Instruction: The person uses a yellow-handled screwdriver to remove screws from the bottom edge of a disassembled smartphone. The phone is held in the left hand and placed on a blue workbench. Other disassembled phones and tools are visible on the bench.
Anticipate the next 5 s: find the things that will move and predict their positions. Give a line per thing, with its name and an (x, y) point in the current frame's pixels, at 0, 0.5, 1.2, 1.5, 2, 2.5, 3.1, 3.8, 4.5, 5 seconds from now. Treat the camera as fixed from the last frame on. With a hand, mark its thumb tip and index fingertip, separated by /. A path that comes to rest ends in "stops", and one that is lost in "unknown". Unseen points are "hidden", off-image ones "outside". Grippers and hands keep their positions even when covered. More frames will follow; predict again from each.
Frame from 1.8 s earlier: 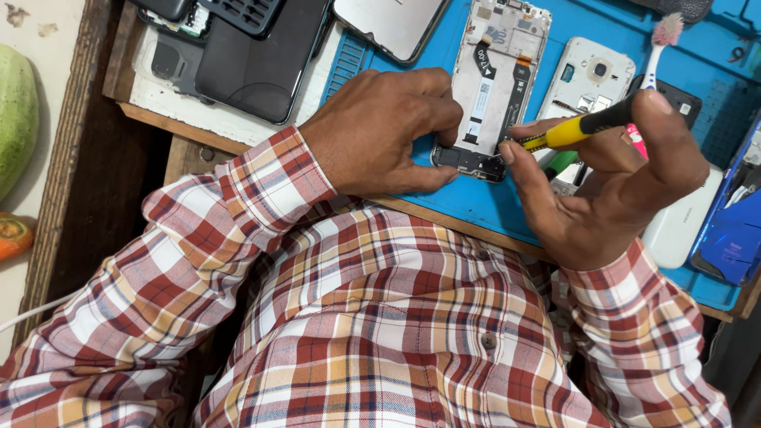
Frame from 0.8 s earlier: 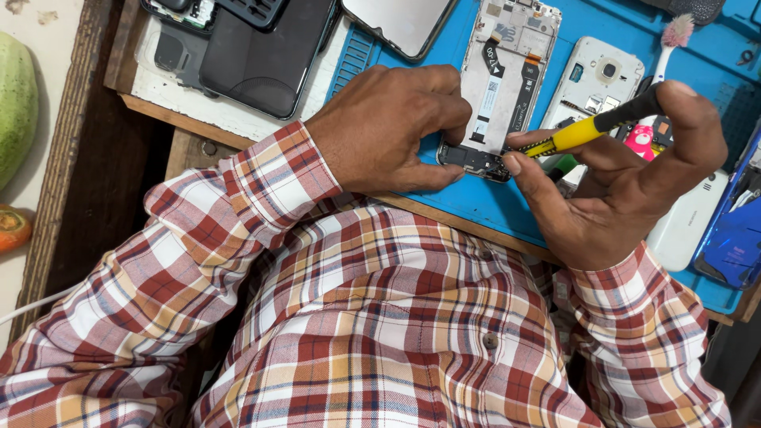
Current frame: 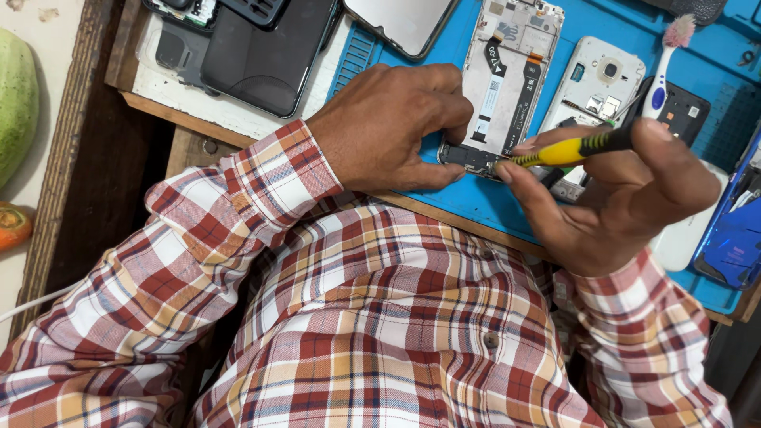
yellow and black screwdriver: (571, 150) (591, 132) (589, 126) (604, 130) (610, 122) (616, 122) (617, 123) (616, 123) (651, 116) (654, 124)
left hand: (456, 175)/(447, 136) (454, 174)/(443, 136) (487, 206)/(463, 190) (494, 211)/(469, 196) (502, 192)/(493, 170) (500, 189)/(497, 173) (496, 187)/(498, 168) (492, 189)/(496, 173) (481, 159)/(472, 153) (445, 31)/(470, 9)
right hand: (514, 164)/(641, 120) (533, 163)/(666, 117) (568, 148)/(680, 94) (570, 148)/(683, 90) (581, 139)/(693, 78) (584, 139)/(698, 85) (585, 138)/(702, 83) (585, 137)/(697, 87) (619, 132)/(734, 85) (646, 136)/(627, 144)

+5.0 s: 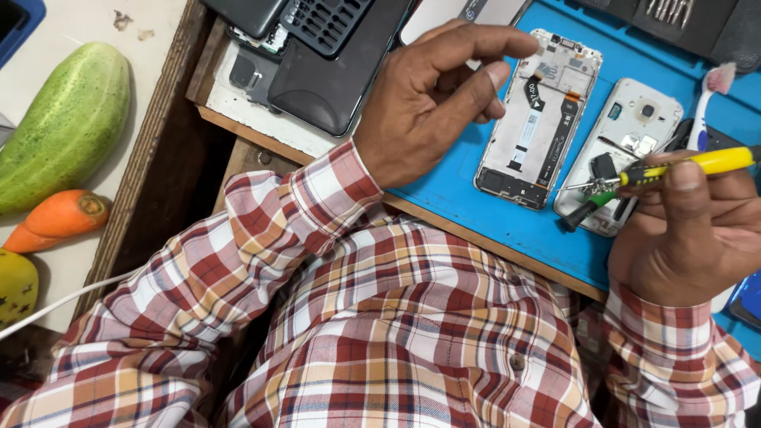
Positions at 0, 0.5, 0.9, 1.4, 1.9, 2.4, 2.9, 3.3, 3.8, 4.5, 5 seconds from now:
yellow and black screwdriver: (696, 165) (699, 170) (698, 172) (701, 170) (706, 194) (700, 201) (698, 202) (660, 229) (692, 197) stops
left hand: (501, 73)/(524, 56) (521, 116)/(524, 104) (522, 146)/(534, 139) (530, 162)/(540, 144) (530, 170)/(545, 154) (531, 173)/(548, 160) (531, 177)/(549, 164) (531, 173)/(543, 160) (530, 169)/(544, 147) (538, 187)/(537, 170) (538, 190)/(539, 178)
right hand: (687, 176)/(668, 182) (678, 176)/(667, 181) (676, 179)/outside (677, 179)/outside (678, 186)/(692, 181) (668, 195)/(682, 193) (667, 199)/(694, 193) (627, 212)/outside (660, 193)/outside (653, 199)/outside (651, 197)/outside

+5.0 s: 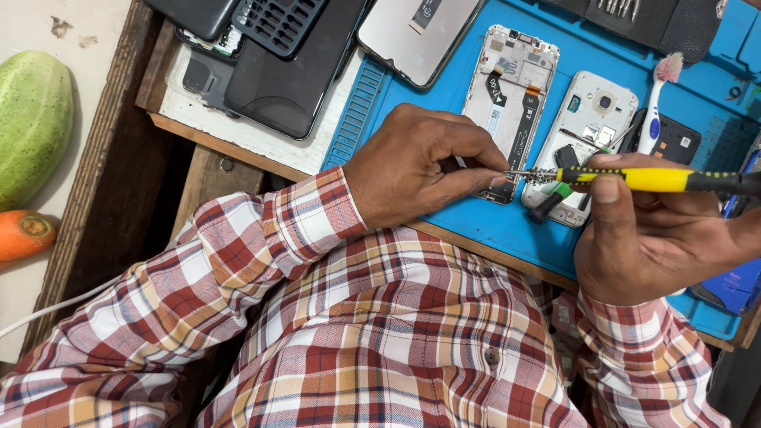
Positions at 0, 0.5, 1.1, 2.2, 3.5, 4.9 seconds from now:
yellow and black screwdriver: (644, 180) (644, 178) (639, 180) (628, 193) (590, 156) (614, 179)
left hand: (501, 185)/(501, 173) (491, 185)/(492, 159) (499, 187)/(496, 174) (495, 190)/(491, 175) (464, 156)/(485, 140) (476, 182)/(487, 165)
right hand: (608, 186)/(758, 178) (609, 186)/(756, 180) (607, 185)/(753, 180) (595, 193)/(740, 192) (566, 164)/(666, 141) (590, 190)/(705, 170)

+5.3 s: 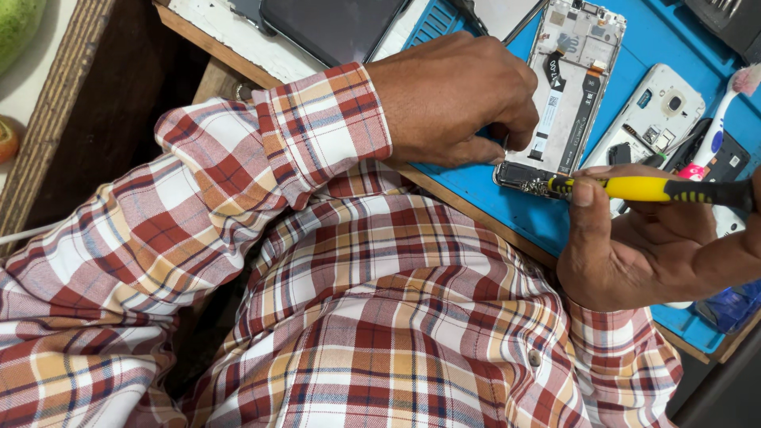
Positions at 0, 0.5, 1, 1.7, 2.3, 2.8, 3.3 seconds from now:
yellow and black screwdriver: (633, 188) (634, 173) (627, 173) (616, 181) (610, 171) (602, 170) (595, 182)
left hand: (495, 157)/(511, 144) (489, 162)/(499, 151) (492, 160)/(502, 150) (493, 169)/(499, 154) (487, 160)/(498, 148) (496, 144)/(507, 136) (493, 137)/(506, 133)
right hand: (593, 185)/(741, 197) (595, 169)/(752, 173) (589, 166)/(725, 172) (576, 167)/(727, 178) (559, 180)/(710, 153) (538, 187)/(701, 153) (535, 183)/(688, 165)

